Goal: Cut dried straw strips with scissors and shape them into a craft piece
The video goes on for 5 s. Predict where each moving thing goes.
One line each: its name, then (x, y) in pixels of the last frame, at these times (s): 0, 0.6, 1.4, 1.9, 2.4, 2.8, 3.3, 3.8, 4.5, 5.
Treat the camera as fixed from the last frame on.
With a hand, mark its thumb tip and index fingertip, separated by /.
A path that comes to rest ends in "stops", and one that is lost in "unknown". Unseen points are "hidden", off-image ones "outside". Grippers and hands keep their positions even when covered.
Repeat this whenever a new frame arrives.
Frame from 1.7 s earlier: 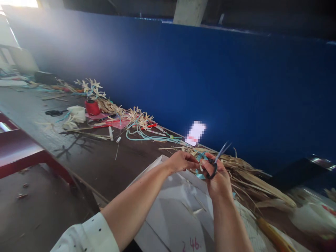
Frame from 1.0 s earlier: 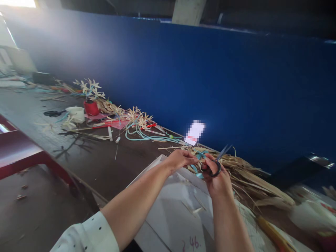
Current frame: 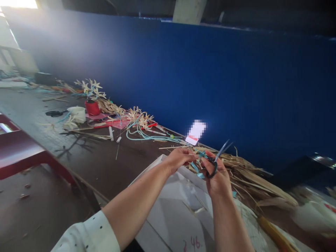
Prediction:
black-handled scissors: (215, 160) (215, 160) (219, 161) (216, 161) (212, 160) (197, 163) (192, 164) stops
small dried straw strip: (198, 157) (197, 156) (202, 158) (198, 154) (196, 152) (190, 147) stops
left hand: (200, 156)/(195, 158) (198, 151)/(196, 155) (201, 154)/(198, 157) (201, 154)/(199, 156) (197, 153)/(196, 156) (191, 145)/(189, 150) stops
right hand: (203, 158)/(207, 151) (203, 157)/(206, 152) (207, 156)/(211, 153) (205, 156)/(206, 153) (200, 157)/(203, 152) (192, 162)/(188, 158) (185, 166)/(184, 161) (183, 166)/(183, 161) (185, 167)/(184, 162) (185, 168)/(184, 161)

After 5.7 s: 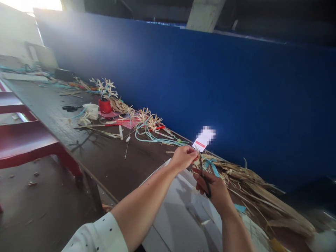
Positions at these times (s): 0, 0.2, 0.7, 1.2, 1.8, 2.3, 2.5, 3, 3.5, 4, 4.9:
black-handled scissors: (202, 172) (202, 172) (202, 171) (202, 171) (201, 171) (202, 172) (202, 172) (203, 171) (209, 169) (206, 171) (206, 171)
left hand: (197, 153)/(197, 157) (197, 153)/(196, 157) (197, 151)/(197, 153) (195, 150)/(195, 151) (197, 151)/(196, 154) (199, 156)/(198, 158) (199, 156)/(198, 158) (200, 156)/(198, 157) stops
right hand: (195, 174)/(193, 170) (194, 174)/(193, 170) (195, 174)/(193, 171) (194, 175)/(193, 172) (194, 174)/(192, 171) (194, 173)/(193, 169) (195, 172)/(193, 168) (195, 173)/(192, 169) (201, 170)/(198, 166) (200, 173)/(195, 167) (200, 171)/(197, 179)

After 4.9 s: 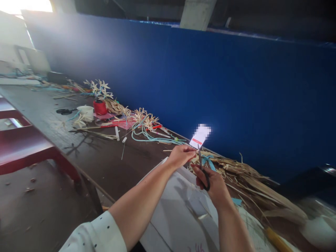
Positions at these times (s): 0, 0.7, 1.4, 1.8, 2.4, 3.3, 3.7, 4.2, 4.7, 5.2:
black-handled scissors: (201, 167) (220, 167) (226, 167) (226, 168) (225, 168) (230, 170) (231, 170) (230, 170) (219, 169) (219, 167)
small dried straw strip: (197, 151) (205, 166) (209, 168) (209, 169) (208, 171) (198, 174) (195, 186) (194, 188) (201, 173) (204, 170)
left hand: (197, 152)/(197, 152) (207, 168)/(203, 169) (208, 171)/(209, 168) (212, 171)/(207, 170) (210, 172)/(207, 171) (200, 176)/(198, 175) (190, 184)/(189, 184) (185, 187)/(187, 187) (201, 174)/(197, 172) (204, 172)/(201, 170)
right hand: (195, 167)/(193, 175) (209, 163)/(212, 158) (215, 164)/(216, 160) (214, 163)/(215, 160) (213, 164)/(214, 161) (219, 162)/(223, 163) (222, 161)/(230, 167) (219, 161)/(225, 165) (209, 166)/(209, 164) (208, 168)/(209, 161)

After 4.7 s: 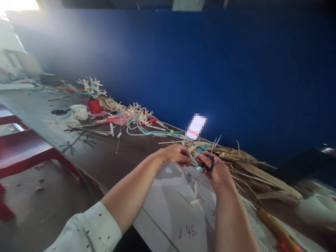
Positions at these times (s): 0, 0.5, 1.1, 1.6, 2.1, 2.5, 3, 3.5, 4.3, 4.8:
black-handled scissors: (211, 155) (210, 154) (211, 154) (210, 153) (210, 154) (211, 153) (210, 153) (211, 153) (206, 153) (188, 156)
small dried straw strip: (193, 161) (196, 158) (196, 155) (196, 153) (196, 152) (196, 151) (196, 151) (197, 154) (193, 146) (184, 138)
left hand: (192, 161)/(190, 160) (195, 160)/(193, 158) (197, 155)/(195, 156) (197, 155)/(195, 156) (197, 153)/(194, 154) (196, 151)/(194, 152) (195, 153)/(193, 152) (197, 155)/(196, 155) (193, 148)/(192, 147) (184, 136)/(185, 139)
right hand: (201, 154)/(202, 152) (199, 156)/(202, 149) (200, 154)/(203, 148) (199, 153)/(202, 147) (198, 154)/(203, 147) (199, 152)/(203, 147) (199, 153)/(203, 147) (199, 154)/(203, 147) (196, 153)/(197, 149) (182, 157)/(180, 156)

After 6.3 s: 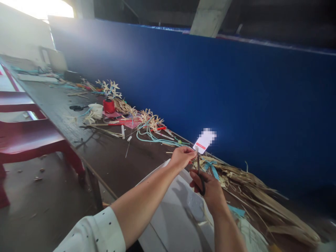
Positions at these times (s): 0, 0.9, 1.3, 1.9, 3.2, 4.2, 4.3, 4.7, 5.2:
black-handled scissors: (199, 173) (203, 171) (221, 171) (222, 173) (204, 172) (230, 174) (229, 174) (225, 173) (221, 172)
small dried straw strip: (196, 153) (200, 158) (204, 162) (208, 171) (201, 156) (210, 175) (211, 175) (208, 169) (209, 168)
left hand: (197, 153)/(196, 154) (201, 159)/(199, 160) (204, 164)/(202, 164) (210, 172)/(205, 173) (202, 158)/(200, 158) (211, 173)/(210, 180) (211, 174)/(211, 180) (210, 168)/(205, 169) (208, 170)/(205, 169)
right hand: (190, 174)/(189, 170) (195, 172)/(193, 170) (210, 168)/(212, 163) (211, 169)/(215, 163) (197, 173)/(194, 170) (216, 173)/(218, 162) (216, 174)/(218, 162) (214, 171)/(217, 162) (209, 171)/(215, 162)

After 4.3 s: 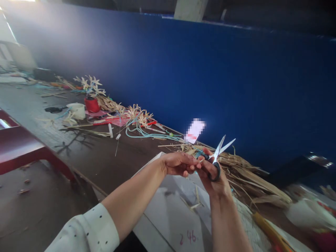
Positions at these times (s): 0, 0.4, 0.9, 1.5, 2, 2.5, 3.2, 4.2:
black-handled scissors: (216, 158) (213, 158) (209, 158) (199, 160) (193, 160) (193, 160) (206, 158) (210, 157)
small dried straw strip: (199, 162) (197, 157) (199, 156) (193, 149) (190, 145) (190, 145) (194, 151) (195, 153)
left hand: (199, 161)/(200, 167) (198, 156)/(195, 157) (197, 158)/(195, 157) (193, 149)/(191, 150) (190, 145)/(189, 147) (191, 145)/(189, 148) (197, 150)/(194, 151) (195, 151)/(193, 151)
right hand: (204, 160)/(206, 149) (202, 158)/(205, 149) (198, 158)/(204, 149) (192, 160)/(191, 153) (185, 162)/(185, 157) (186, 162)/(184, 157) (196, 158)/(198, 149) (199, 158)/(202, 151)

